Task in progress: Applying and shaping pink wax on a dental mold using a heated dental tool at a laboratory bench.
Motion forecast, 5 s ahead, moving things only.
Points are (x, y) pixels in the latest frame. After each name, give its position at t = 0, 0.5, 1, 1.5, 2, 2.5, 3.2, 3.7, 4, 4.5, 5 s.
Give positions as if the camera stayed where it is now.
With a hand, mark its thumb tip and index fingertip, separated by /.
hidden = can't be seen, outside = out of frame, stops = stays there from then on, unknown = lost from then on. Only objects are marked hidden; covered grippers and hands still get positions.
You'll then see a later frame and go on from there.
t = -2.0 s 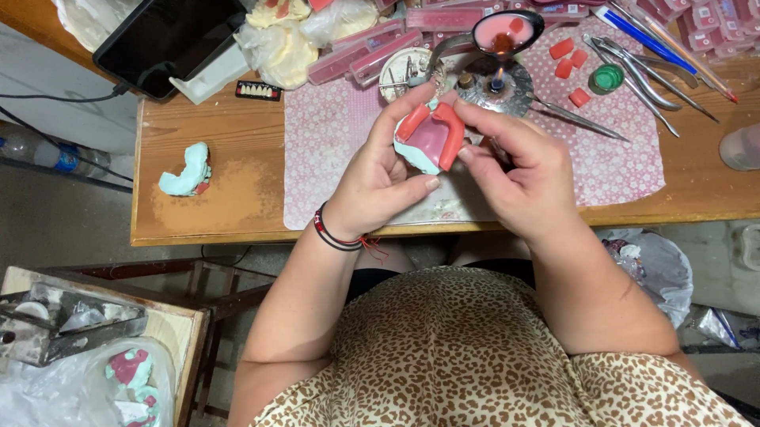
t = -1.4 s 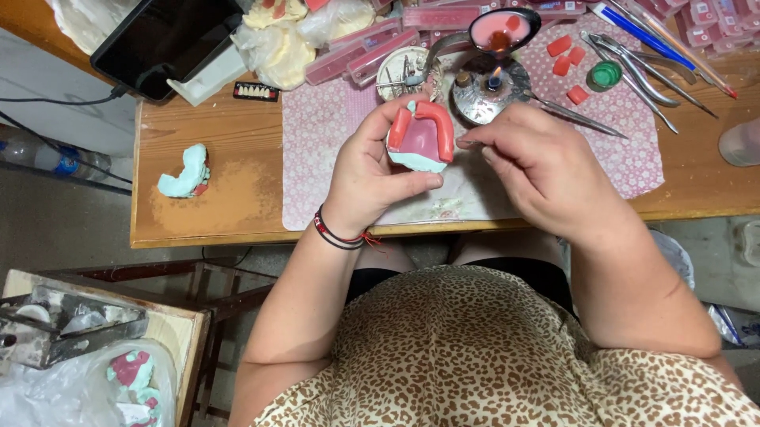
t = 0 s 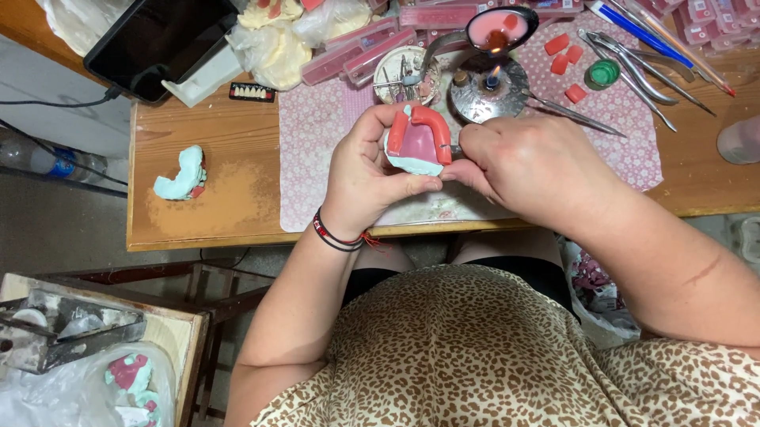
mint-green dental mold with pink baseplate: (417, 142) (422, 148) (423, 174) (416, 173) (414, 167) (412, 164) (411, 157) (401, 157) (402, 157) (401, 160) (413, 164)
flat steel scalpel: (455, 148) (459, 154) (460, 176) (453, 173) (453, 173) (450, 171) (452, 166) (480, 164) (495, 163) (518, 162) (574, 158)
long curved pink wax rim: (438, 123) (444, 127) (445, 156) (435, 154) (433, 148) (429, 145) (426, 138) (415, 133) (417, 134) (415, 138) (428, 153)
small pink wax offcut: hidden hidden hidden hidden hidden (440, 174) (441, 165) (542, 7) (508, 25) stops
left hand: (441, 186)/(411, 113) (445, 190)/(422, 112) (449, 212)/(439, 134) (450, 212)/(431, 145) (448, 207)/(427, 134) (447, 202)/(424, 132) (448, 196)/(420, 126) (437, 186)/(405, 119) (436, 188)/(404, 122) (431, 189)/(397, 119) (439, 191)/(424, 133)
right hand: (443, 173)/(485, 157) (450, 177)/(492, 159) (457, 192)/(496, 178) (450, 193)/(487, 176) (450, 188)/(486, 174) (447, 187)/(485, 176) (445, 177)/(478, 178) (555, 12)/(585, 35) (518, 19)/(578, 39) (539, 159)/(534, 151) (439, 171)/(450, 137)

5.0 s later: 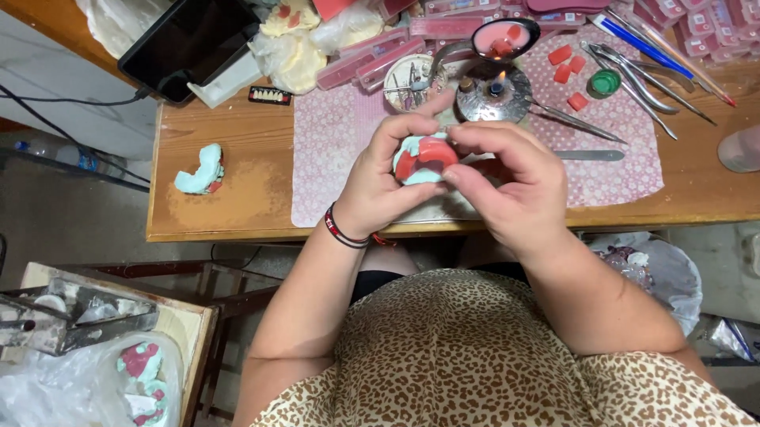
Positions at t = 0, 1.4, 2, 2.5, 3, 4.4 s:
mint-green dental mold with pink baseplate: (423, 160) (411, 128) (424, 124) (430, 126) (433, 127) (409, 133)
flat steel scalpel: (576, 155) (576, 155) (545, 156) (579, 161) (579, 161) (550, 180)
long curved pink wax rim: (437, 149) (418, 110) (424, 101) (425, 110) (429, 103) (427, 118)
left hand: (447, 186)/(434, 131) (421, 152)/(402, 95) (413, 154)/(405, 94) (428, 169)/(417, 86) (430, 165)/(417, 89) (405, 165)/(414, 91)
right hand: (448, 167)/(458, 135) (529, 127)/(536, 122) (562, 165)/(556, 150) (436, 170)/(438, 147) (441, 160)/(446, 141) (574, 189)/(555, 169)

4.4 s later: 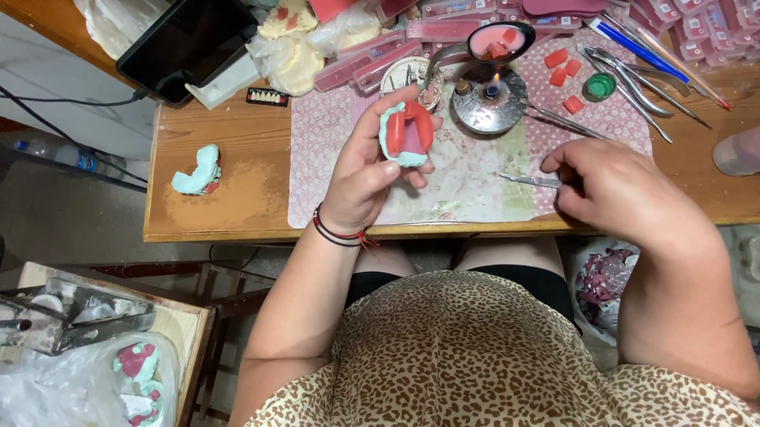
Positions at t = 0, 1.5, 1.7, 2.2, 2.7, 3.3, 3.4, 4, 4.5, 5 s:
mint-green dental mold with pink baseplate: (405, 134) (434, 147) (434, 146) (433, 146) (434, 148) (433, 148) (433, 147) (429, 145) (425, 138) (417, 129)
flat steel scalpel: (546, 181) (460, 131) (462, 129) (463, 130) (458, 133) (457, 141) (457, 143) (456, 151) (452, 152) (445, 148)
long curved pink wax rim: (423, 120) (447, 148) (446, 146) (447, 148) (448, 150) (446, 148) (446, 147) (443, 144) (438, 136) (429, 127)
left hand: (401, 166)/(410, 93) (445, 177)/(433, 114) (439, 174)/(434, 113) (440, 176)/(435, 114) (440, 178)/(437, 117) (439, 177)/(435, 117) (439, 176)/(434, 117) (437, 175)/(431, 115) (437, 170)/(422, 109) (430, 160)/(407, 99)
right hand: (570, 191)/(551, 171) (454, 172)/(501, 142) (454, 169)/(502, 137) (451, 170)/(504, 138) (453, 171)/(500, 139) (453, 169)/(496, 147) (453, 168)/(496, 150) (450, 166)/(495, 156) (449, 163)/(487, 158) (448, 160)/(471, 161)

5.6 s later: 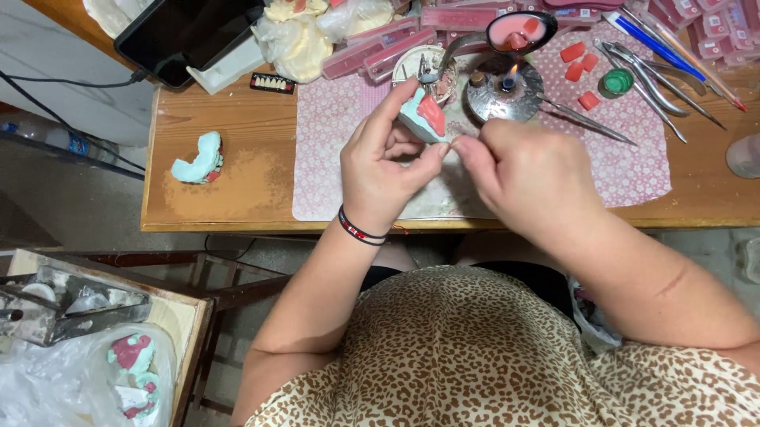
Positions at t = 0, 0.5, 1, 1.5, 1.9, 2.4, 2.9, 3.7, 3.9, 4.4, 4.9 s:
mint-green dental mold with pink baseplate: (423, 116) (427, 120) (425, 119) (429, 138) (438, 140) (437, 132) (439, 129) (434, 126) (434, 127) (443, 123) (436, 117)
flat steel scalpel: (452, 142) (476, 138) (468, 159) (614, 103) (648, 95) (577, 9) (640, 4) hidden hidden hidden (536, 139)
long curved pink wax rim: (432, 114) (436, 119) (437, 118) (479, 126) stops
thin pink wax sliver: hidden hidden hidden (557, 103) (572, 98) (527, 20) (520, 26) hidden hidden hidden hidden
left hand: (441, 146)/(413, 84) (430, 150)/(414, 91) (427, 149)/(410, 89) (428, 176)/(424, 95) (438, 178)/(435, 92) (442, 169)/(434, 85) (448, 171)/(433, 98) (440, 162)/(424, 95) (441, 162)/(423, 95) (443, 175)/(425, 85) (433, 167)/(412, 80)
right hand: (461, 142)/(495, 157) (445, 137)/(453, 120) (430, 151)/(429, 146) (562, 101)/(570, 102) (575, 97)/(611, 89) (558, 11)/outside (571, 12)/(587, 24) (429, 163)/(434, 148) (427, 162)/(434, 150) (452, 164)/(455, 142) (505, 153)/(517, 121)

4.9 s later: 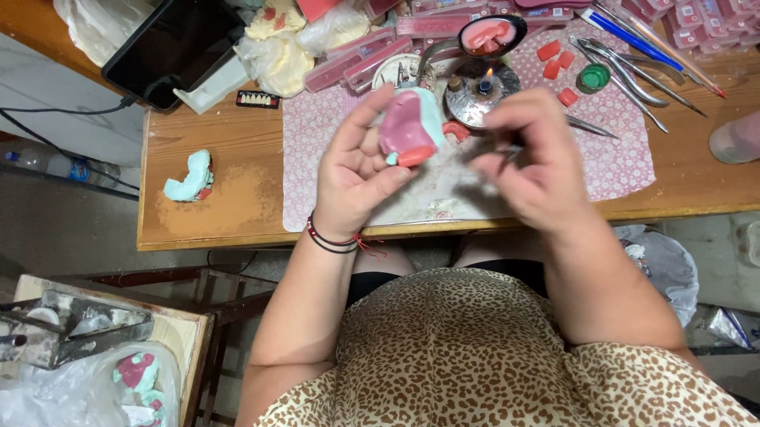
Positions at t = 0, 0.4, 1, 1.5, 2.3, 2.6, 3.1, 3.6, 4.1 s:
mint-green dental mold with pink baseplate: (411, 126) (381, 105) (383, 117) (430, 159) (430, 169) (430, 170) (435, 165) (433, 156) (435, 164)
flat steel scalpel: (503, 142) (519, 161) (555, 156) stops
long curved pink wax rim: (455, 129) (455, 129) (443, 134) (435, 138) (432, 146) (429, 149) (447, 141) (435, 166) (437, 172)
left hand: (412, 174)/(386, 91) (392, 147)/(349, 78) (401, 152)/(362, 80) (433, 192)/(429, 119) (433, 201)/(434, 125) (435, 199)/(438, 135) (433, 205)/(429, 133) (436, 179)/(427, 135) (435, 183)/(428, 142)
right hand: (481, 156)/(489, 124) (534, 161)/(528, 148) (430, 155)/(424, 122) (448, 146)/(470, 151) (442, 152)/(448, 146) (441, 153)/(446, 148) (461, 150)/(465, 123) (445, 175)/(486, 161) (445, 178)/(490, 162)

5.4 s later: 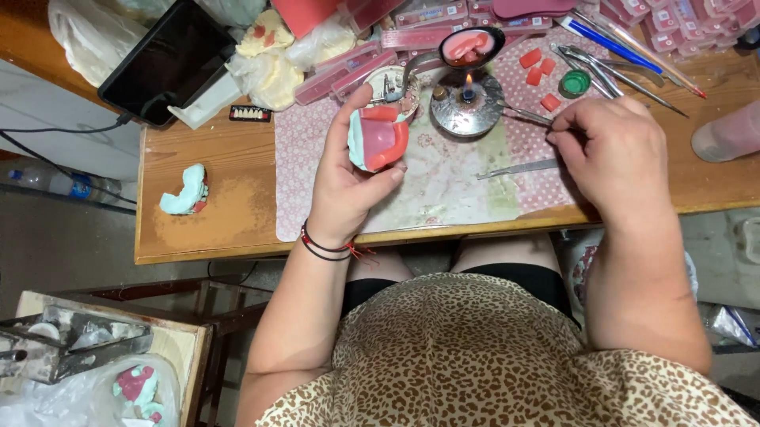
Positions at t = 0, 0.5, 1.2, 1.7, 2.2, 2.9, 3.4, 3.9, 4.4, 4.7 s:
mint-green dental mold with pink baseplate: (376, 138) (376, 151) (401, 85) (405, 109) (404, 117) stops
double-ended metal wax spatula: (544, 121) (532, 137) (547, 105) (540, 103) stops
long curved pink wax rim: (395, 149) (397, 164) (419, 104) (418, 126) (409, 144) (410, 133) stops
left hand: (403, 171)/(366, 94) (408, 182)/(377, 103) (400, 126)/(409, 41) (403, 146)/(416, 71) (400, 156)/(427, 85) (397, 144)/(417, 75) stops
right hand: (553, 129)/(560, 129) (527, 152)/(543, 116) (543, 96)/(532, 92) (539, 99)/(529, 94) stops

